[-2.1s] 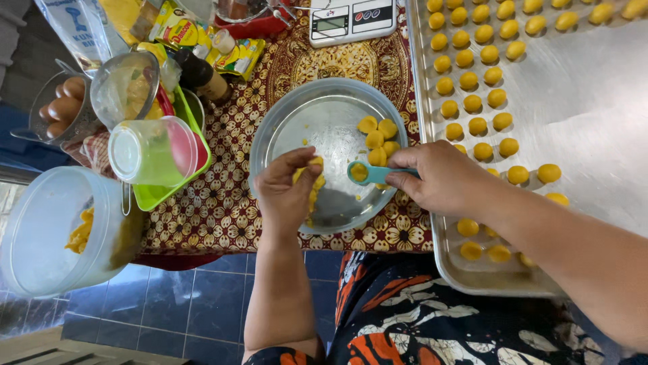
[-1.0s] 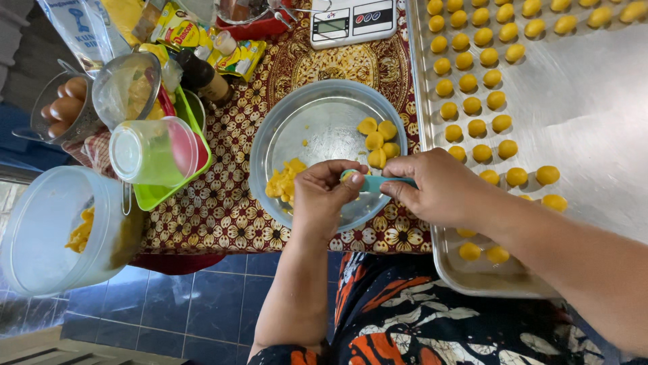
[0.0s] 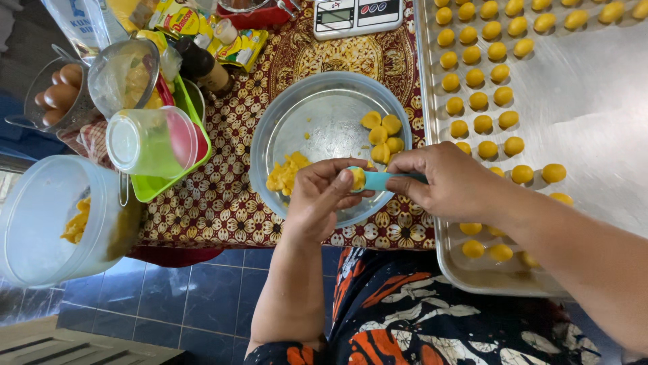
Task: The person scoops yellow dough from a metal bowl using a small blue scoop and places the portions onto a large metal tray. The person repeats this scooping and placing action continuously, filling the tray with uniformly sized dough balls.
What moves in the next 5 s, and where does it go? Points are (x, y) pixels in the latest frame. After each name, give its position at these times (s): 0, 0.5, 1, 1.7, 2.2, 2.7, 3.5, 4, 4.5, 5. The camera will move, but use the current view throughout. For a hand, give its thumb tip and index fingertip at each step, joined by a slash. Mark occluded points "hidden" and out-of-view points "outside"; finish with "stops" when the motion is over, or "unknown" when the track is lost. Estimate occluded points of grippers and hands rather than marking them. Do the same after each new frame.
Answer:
small blue scoop: (377, 180) (377, 185) (381, 175) (379, 178) (376, 175) (376, 181) (381, 171) (391, 157) (387, 168) (374, 173)
yellow dough portion: (356, 178) (357, 186) (361, 173) (359, 179) (355, 174) (355, 180) (360, 166) (371, 184) stops
left hand: (352, 170)/(365, 164) (364, 162)/(370, 167) (304, 175)/(299, 162) (314, 164)/(322, 160) (335, 185)/(339, 146) (341, 166)/(359, 159) (361, 167)/(358, 155) (353, 192)/(378, 168) (302, 179)/(300, 162) (306, 160)/(307, 157)
right hand: (389, 177)/(386, 191) (390, 182)/(386, 192) (395, 169)/(394, 183) (393, 173)/(391, 183) (389, 172)/(382, 183) (388, 179)/(389, 190) (395, 167)/(397, 183) (408, 158)/(410, 169) (401, 165)/(401, 177) (388, 173)/(389, 184)

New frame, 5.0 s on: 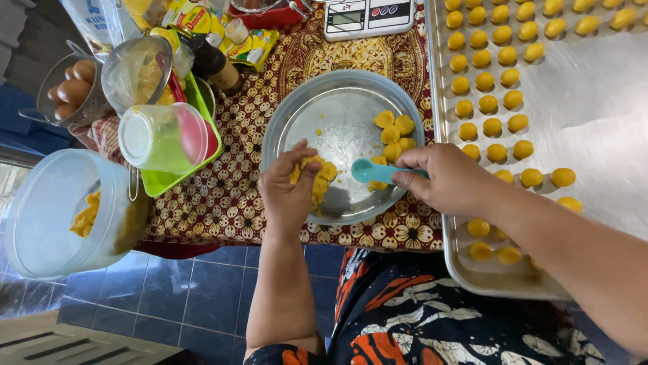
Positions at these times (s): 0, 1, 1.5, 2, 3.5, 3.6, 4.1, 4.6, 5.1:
yellow dough portion: (307, 164) (359, 177) (362, 174) (366, 171) (357, 173) (366, 175) (363, 174) (362, 171) (362, 168)
left hand: (317, 159)/(317, 156) (370, 178)/(361, 154) (367, 171)/(367, 161) (335, 175)/(335, 157) (370, 167)/(367, 154) (360, 163)/(369, 156) (365, 172)/(364, 150) (347, 159)/(365, 153) (341, 160)/(358, 152)

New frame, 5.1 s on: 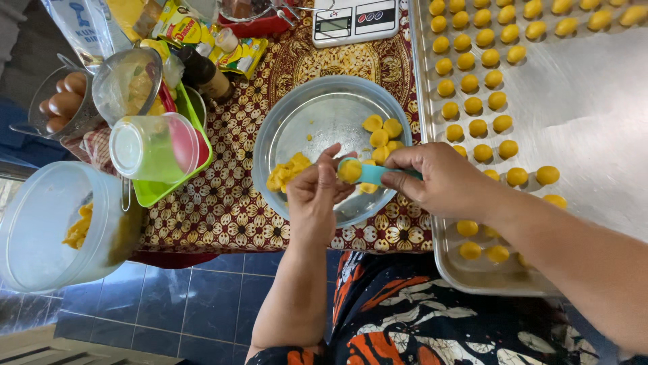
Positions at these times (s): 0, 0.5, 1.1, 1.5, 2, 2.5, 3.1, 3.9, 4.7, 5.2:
small blue scoop: (372, 174) (371, 178) (370, 186) (371, 180) (370, 184) (375, 177) (394, 144) (385, 160) (382, 170) (380, 170)
yellow dough portion: (349, 170) (350, 173) (352, 184) (350, 178) (348, 182) (351, 174) (353, 144) (365, 145) stops
left hand: (328, 163)/(345, 155) (346, 179)/(342, 170) (352, 176)/(343, 168) (315, 175)/(314, 161) (360, 196)/(336, 165) (359, 174)/(356, 164) (356, 153)/(348, 133) (293, 176)/(297, 170) (292, 183)/(287, 176) (294, 172)/(292, 158)
right hand: (383, 172)/(383, 186) (382, 183)/(384, 201) (383, 182)/(385, 199) (387, 176)/(387, 192) (381, 184)/(383, 192) (388, 174)/(379, 178) (407, 143)/(409, 156) (401, 158)/(401, 169) (394, 168)/(398, 179) (391, 168)/(397, 181)

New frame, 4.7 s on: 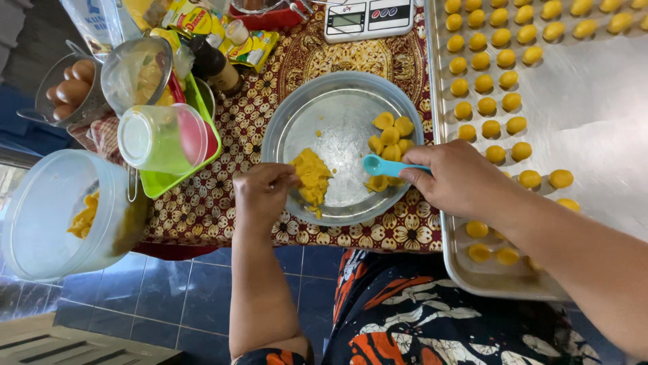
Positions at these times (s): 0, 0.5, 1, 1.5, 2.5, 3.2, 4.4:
small blue scoop: (393, 168) (391, 169) (389, 172) (388, 172) (380, 181) (388, 178) (382, 178)
left hand: (300, 179)/(295, 171) (303, 168)/(302, 154) (294, 172)/(300, 156) (287, 175)/(297, 164) (353, 184)/(356, 159) (376, 171)/(365, 147) (358, 169)/(361, 156)
right hand: (405, 167)/(409, 178) (402, 167)/(408, 180) (400, 171)/(410, 182) (399, 171)/(407, 183) (397, 179)/(389, 189) (401, 173)/(400, 191) (400, 178)/(396, 190)

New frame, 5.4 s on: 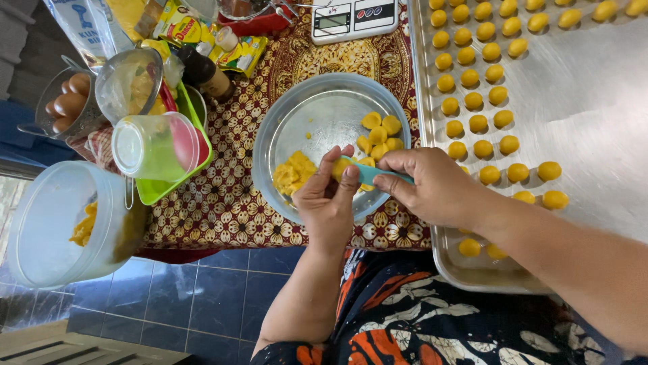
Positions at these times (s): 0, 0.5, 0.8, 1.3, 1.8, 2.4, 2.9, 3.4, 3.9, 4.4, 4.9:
small blue scoop: (368, 174) (362, 174) (358, 180) (362, 174) (364, 178) (373, 169) (388, 141) (382, 152) (381, 161) (366, 173) (370, 176)
yellow dough portion: (342, 169) (339, 168) (333, 174) (340, 170) (341, 176) (346, 166) (358, 153) (348, 158) stops
yellow dough portion: hidden hidden hidden hidden hidden hidden hidden hidden hidden (309, 158) (353, 175)
left hand: (352, 170)/(338, 149) (343, 185)/(330, 157) (316, 179)/(319, 172) (288, 187)/(294, 155) (327, 173)/(340, 160) (351, 162)/(351, 152) (349, 169)/(358, 132) (316, 182)/(304, 151) (309, 159)/(308, 149) (316, 159)/(316, 143) (352, 177)/(359, 156)
right hand: (380, 173)/(378, 189) (376, 175)/(377, 192) (371, 184)/(372, 201) (375, 176)/(374, 188) (377, 176)/(376, 188) (392, 170)/(377, 171) (404, 147)/(400, 146) (399, 152)/(398, 164) (397, 156)/(393, 166) (381, 172)/(376, 183) (386, 173)/(373, 177)

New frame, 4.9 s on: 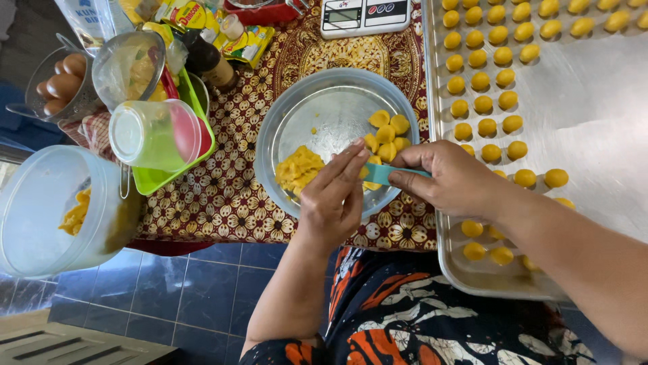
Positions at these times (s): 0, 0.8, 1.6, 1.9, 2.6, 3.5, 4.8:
yellow dough portion: (362, 172) (360, 172) (354, 179) (352, 182) (356, 175) (363, 162) (354, 171)
left hand: (362, 175)/(371, 154) (355, 163)/(346, 142) (370, 184)/(375, 174) (362, 189)/(367, 155) (358, 176)/(363, 161) (309, 185)/(306, 162) (337, 173)/(336, 152)
right hand: (396, 172)/(382, 176) (389, 176)/(382, 182) (396, 178)/(385, 186) (393, 180)/(385, 191) (390, 172)/(385, 183) (401, 162)/(397, 173) (395, 174)/(389, 182)

